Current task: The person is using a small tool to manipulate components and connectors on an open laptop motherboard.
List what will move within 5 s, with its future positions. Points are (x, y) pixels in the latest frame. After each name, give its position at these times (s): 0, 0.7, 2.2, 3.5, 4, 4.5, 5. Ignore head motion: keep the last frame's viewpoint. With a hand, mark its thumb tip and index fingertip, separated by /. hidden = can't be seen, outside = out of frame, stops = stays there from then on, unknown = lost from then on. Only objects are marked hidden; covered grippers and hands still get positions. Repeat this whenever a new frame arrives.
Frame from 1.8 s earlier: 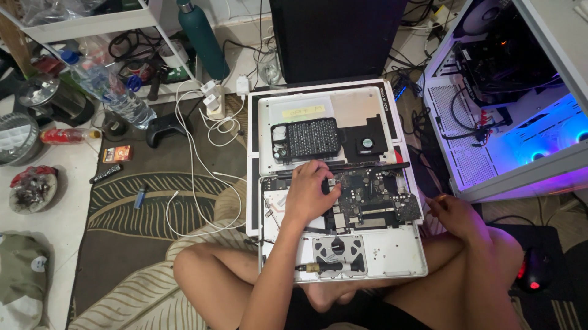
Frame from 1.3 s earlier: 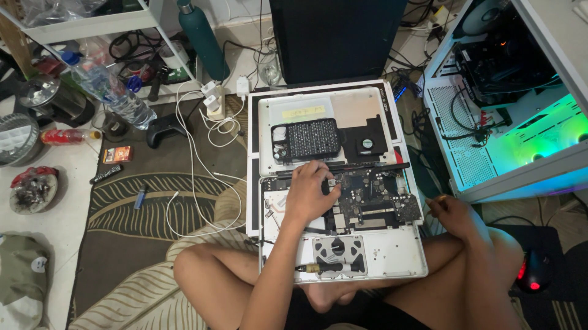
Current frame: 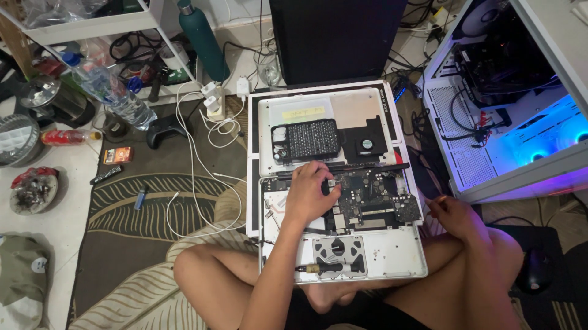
small orange-handled brush: hidden (464, 178) (362, 184) (360, 199) (363, 201) (364, 200) (366, 197)
right hand: (432, 204)/(433, 212) (463, 177)/(457, 178) (357, 180)/(354, 186) (356, 199)/(353, 212) (358, 197)/(358, 214) stops

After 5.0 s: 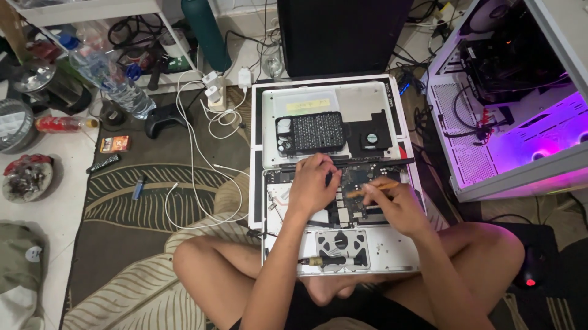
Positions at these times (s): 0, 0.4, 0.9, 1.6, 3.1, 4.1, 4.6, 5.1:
small orange-handled brush: (372, 190) (372, 193) (373, 188) (374, 187) (367, 172) (372, 173) (382, 167) (398, 163)
right hand: (367, 189)/(366, 208) (369, 189)/(368, 208) (369, 185)/(370, 208) (370, 183)/(368, 202) (361, 173)/(355, 174) (369, 169)/(361, 175) (379, 163)/(369, 174) (395, 157)/(383, 168)

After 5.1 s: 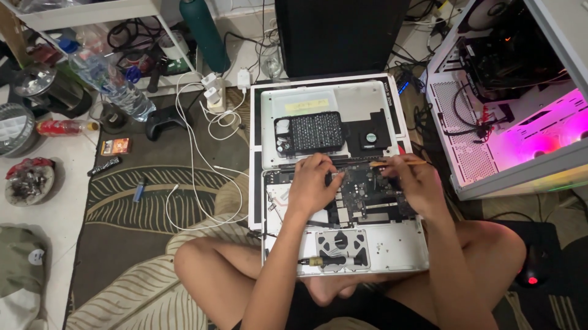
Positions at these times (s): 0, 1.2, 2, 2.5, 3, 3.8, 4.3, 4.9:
small orange-handled brush: (397, 163) (433, 169) (388, 182) (388, 189) (387, 189) (387, 184) (385, 184) (380, 185)
right hand: (394, 157)/(383, 169) (437, 161)/(423, 164) (382, 180)/(375, 181) (385, 179)/(378, 199) (384, 178)/(382, 202) (384, 179)/(379, 197) (383, 179)/(377, 196) (374, 182)/(369, 194)

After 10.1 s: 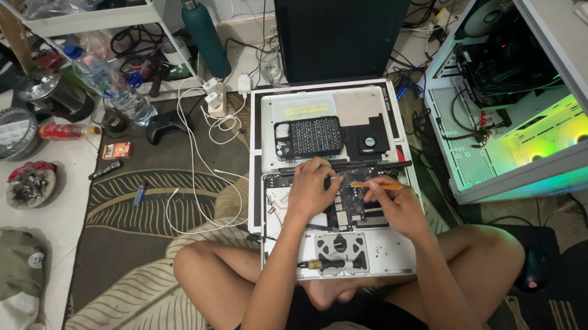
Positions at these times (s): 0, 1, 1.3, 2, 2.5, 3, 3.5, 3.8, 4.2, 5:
small orange-handled brush: (377, 186) (377, 182) (368, 184) (365, 179) (365, 178) (366, 181) (365, 189) (364, 192) (366, 187) (365, 197)

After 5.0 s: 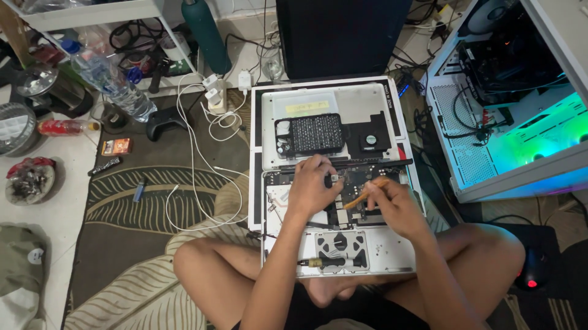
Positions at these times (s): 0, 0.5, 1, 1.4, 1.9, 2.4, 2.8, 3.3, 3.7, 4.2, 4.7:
small orange-handled brush: (365, 195) (367, 197) (368, 200) (369, 195) (368, 196) (370, 202) (370, 205) (372, 209) (385, 209) (414, 198) (437, 213)
right hand: (371, 186)/(365, 195) (372, 189)/(367, 200) (374, 193)/(370, 203) (374, 192)/(370, 202) (372, 194)/(369, 206) (373, 196)/(372, 210) (372, 198)/(372, 215) (374, 201)/(375, 220) (389, 198)/(389, 215) (421, 195)/(414, 207) (447, 205)/(441, 211)

